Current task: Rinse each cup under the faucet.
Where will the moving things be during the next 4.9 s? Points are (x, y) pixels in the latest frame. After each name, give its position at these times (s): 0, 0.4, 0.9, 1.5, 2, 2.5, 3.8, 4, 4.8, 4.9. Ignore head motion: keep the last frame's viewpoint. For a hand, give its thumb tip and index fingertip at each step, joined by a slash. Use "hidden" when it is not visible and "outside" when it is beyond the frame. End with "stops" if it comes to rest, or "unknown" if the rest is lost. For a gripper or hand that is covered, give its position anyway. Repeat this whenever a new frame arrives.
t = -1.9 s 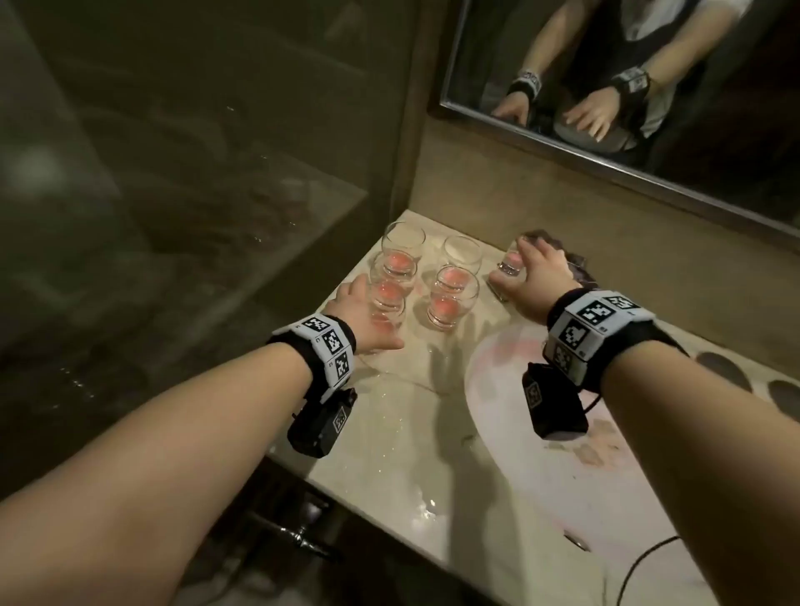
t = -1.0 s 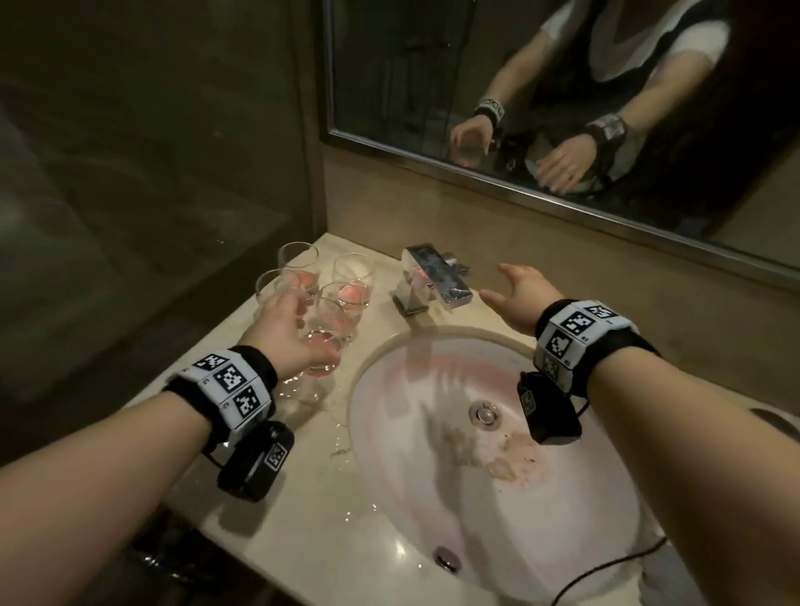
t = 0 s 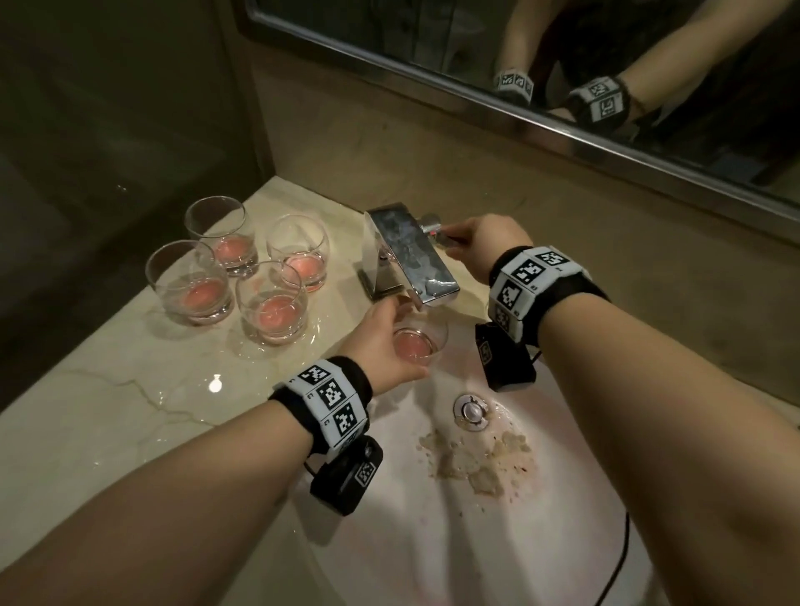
clear glass tumbler: (419, 334) (421, 327) (416, 327) (438, 390) (480, 407) (436, 370) (465, 368) (450, 354) (445, 364) (453, 366)
left hand: (432, 371)/(406, 300) (434, 363)/(412, 297) (435, 360)/(402, 296) (458, 420)/(410, 364) (434, 424)/(402, 382) (410, 404)/(381, 362) (438, 382)/(405, 344) (430, 381)/(396, 343) stops
right hand: (448, 245)/(440, 233) (449, 241)/(441, 230) (455, 343)/(454, 277) (431, 436)/(442, 364) (486, 436)/(485, 363) (433, 405)/(449, 341) (482, 402)/(479, 332) (453, 397)/(462, 327) (450, 404)/(457, 331) (456, 409)/(462, 334)

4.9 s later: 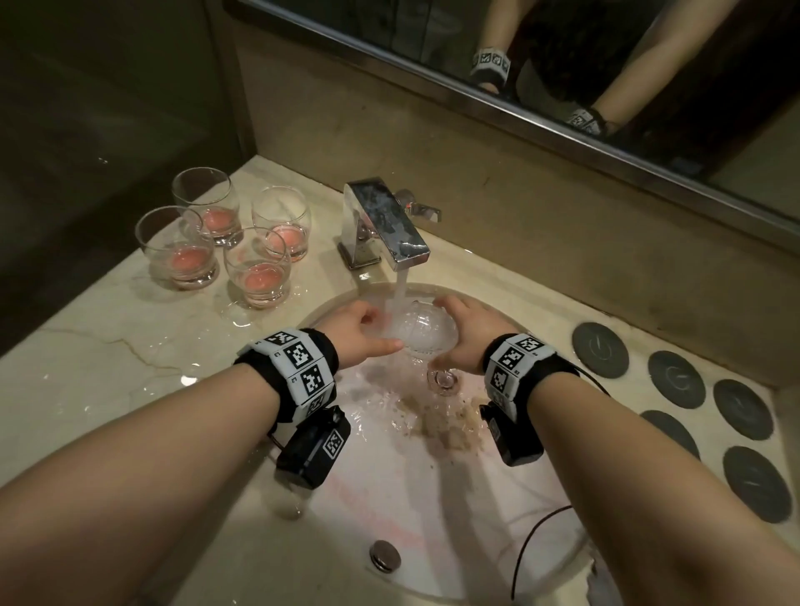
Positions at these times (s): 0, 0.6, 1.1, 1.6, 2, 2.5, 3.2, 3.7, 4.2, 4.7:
clear glass tumbler: (425, 327) (421, 317) (401, 318) (405, 316) (401, 315) (392, 313) (402, 309) (393, 311) (403, 310) (404, 307)
left hand: (403, 341)/(374, 307) (395, 343)/(366, 306) (391, 331)/(387, 315) (385, 324)/(386, 331) (384, 305)/(386, 315) (393, 309)/(394, 308) (395, 304)/(405, 302) (400, 319)/(404, 310) (395, 307)/(405, 310) (386, 293)/(397, 294)
right hand: (427, 364)/(433, 299) (420, 355)/(436, 297) (390, 352)/(412, 291) (392, 320)/(407, 303) (396, 313)/(407, 302) (401, 287)/(408, 297) (403, 302)/(415, 289) (410, 286)/(412, 296) (409, 297)/(415, 288) (401, 312)/(413, 292)

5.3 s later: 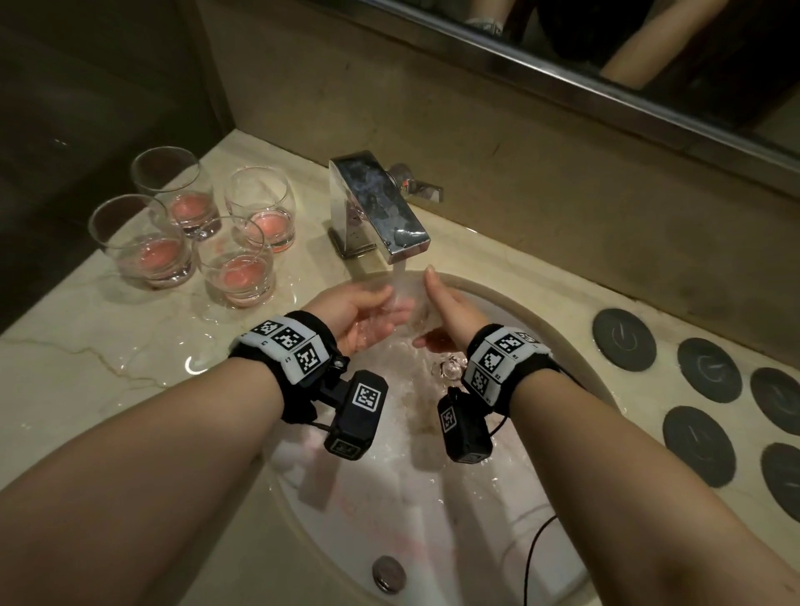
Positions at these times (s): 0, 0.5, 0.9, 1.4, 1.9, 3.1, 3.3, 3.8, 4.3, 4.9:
clear glass tumbler: (402, 305) (385, 306) (395, 300) (395, 295) (398, 302) (407, 303) (415, 309) (437, 326) (304, 316) (44, 325)
left hand: (391, 290)/(404, 286) (372, 298)/(382, 294) (360, 298)/(368, 318) (363, 307)/(375, 307) (370, 299)/(377, 295) (405, 323)/(408, 319) (403, 323)/(400, 315) (396, 346)/(385, 326) (241, 327)/(251, 332) outside/(14, 357)
right hand: (421, 268)/(414, 292) (392, 287)/(405, 298) (375, 314)/(403, 280) (386, 299)/(416, 279) (393, 302)/(413, 268) (402, 345)/(417, 296) (412, 347)/(424, 299) (465, 350)/(438, 292) (282, 383)/(310, 280) (137, 358)/(185, 299)

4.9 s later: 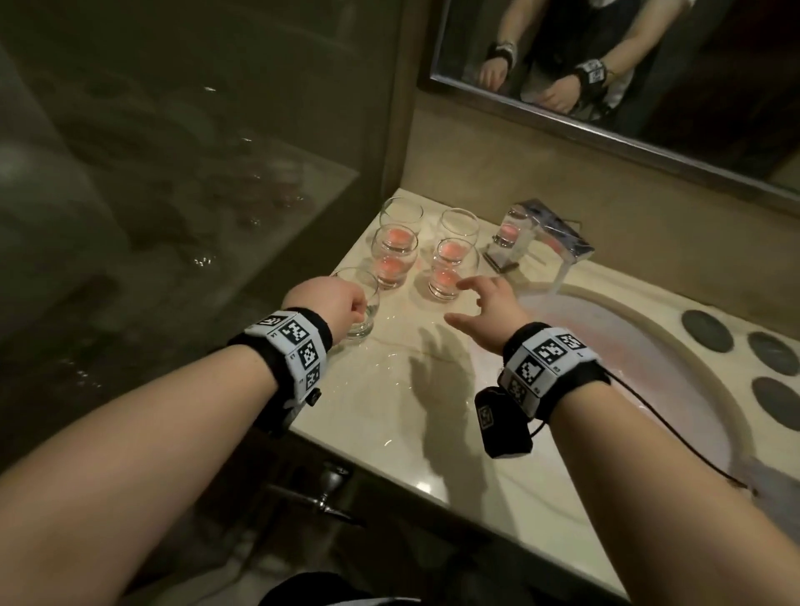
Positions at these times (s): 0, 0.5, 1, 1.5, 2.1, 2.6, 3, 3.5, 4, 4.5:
clear glass tumbler: (451, 269) (451, 269) (455, 262) (529, 310) (551, 306) (550, 302) (556, 311) (554, 297) (559, 294) (556, 291)
left hand: (357, 310)/(359, 316) (376, 309)/(371, 301) (458, 276)/(459, 272) (537, 317)/(530, 318) (522, 307)/(515, 297) (521, 304)/(514, 298) (531, 303)/(524, 300) (532, 301)/(524, 299) (530, 301)/(523, 301) (549, 311)/(541, 310)
right hand: (444, 315)/(458, 283) (438, 305)/(448, 280) (529, 311)/(533, 295) (530, 340)/(541, 281) (549, 321)/(563, 282) (552, 321)/(557, 276) (584, 326)/(563, 283) (548, 315)/(560, 274) (558, 315)/(569, 270) (612, 322)/(584, 284)

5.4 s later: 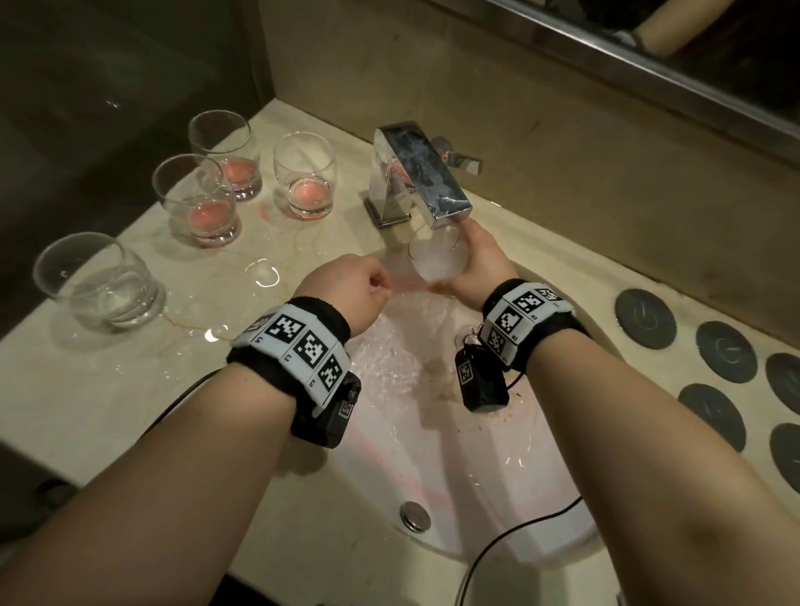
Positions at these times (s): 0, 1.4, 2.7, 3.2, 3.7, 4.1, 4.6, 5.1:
clear glass tumbler: (439, 251) (445, 264) (461, 281) (443, 261) (491, 314) (434, 264) (441, 269) (440, 257)
left hand: (386, 282)/(387, 281) (388, 271)/(386, 270) (400, 274)/(396, 271) (383, 274)/(381, 274) (399, 280)/(400, 277) (408, 261)/(406, 266) (424, 262)/(426, 251) (420, 253)/(421, 242)
right hand: (427, 281)/(446, 214) (436, 295)/(453, 233) (448, 305)/(463, 241) (430, 290)/(451, 226) (459, 325)/(478, 276) (422, 246)/(450, 239) (453, 230)/(433, 257) (438, 253)/(447, 234)

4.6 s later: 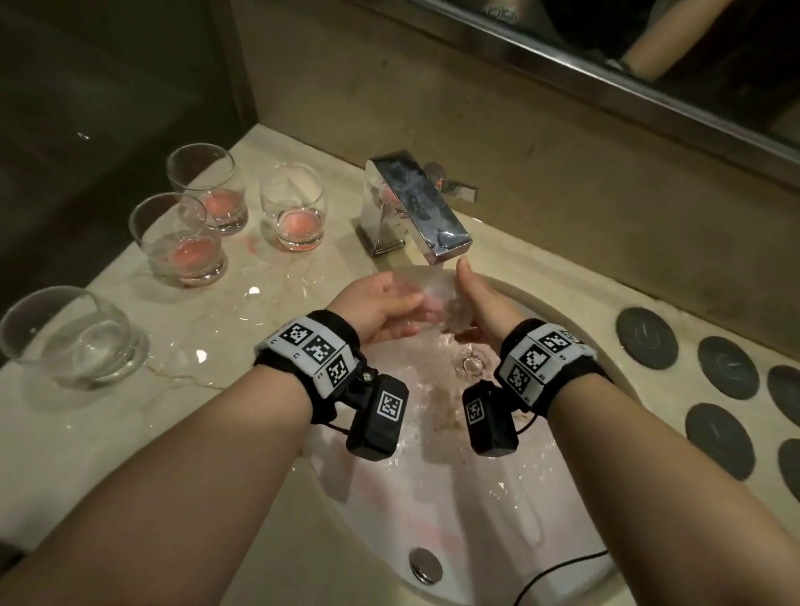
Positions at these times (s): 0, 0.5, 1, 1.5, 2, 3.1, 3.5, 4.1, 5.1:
clear glass tumbler: (440, 301) (439, 289) (431, 296) (438, 292) (444, 294) (432, 293) (435, 293) (433, 299) (432, 286)
left hand: (423, 295)/(424, 283) (418, 286)/(420, 275) (423, 289)/(425, 278) (426, 288)/(425, 280) (430, 275)/(437, 265) (415, 269)/(428, 276) (412, 274)/(423, 266) (429, 291)/(432, 283) (405, 299)/(404, 311)
right hand: (451, 261)/(431, 286) (437, 284)/(444, 262) (440, 269)/(437, 278) (445, 261)/(428, 279) (440, 279)/(446, 272) (425, 304)/(437, 273) (431, 295)/(437, 271) (440, 262)/(426, 286) (403, 311)/(435, 259)

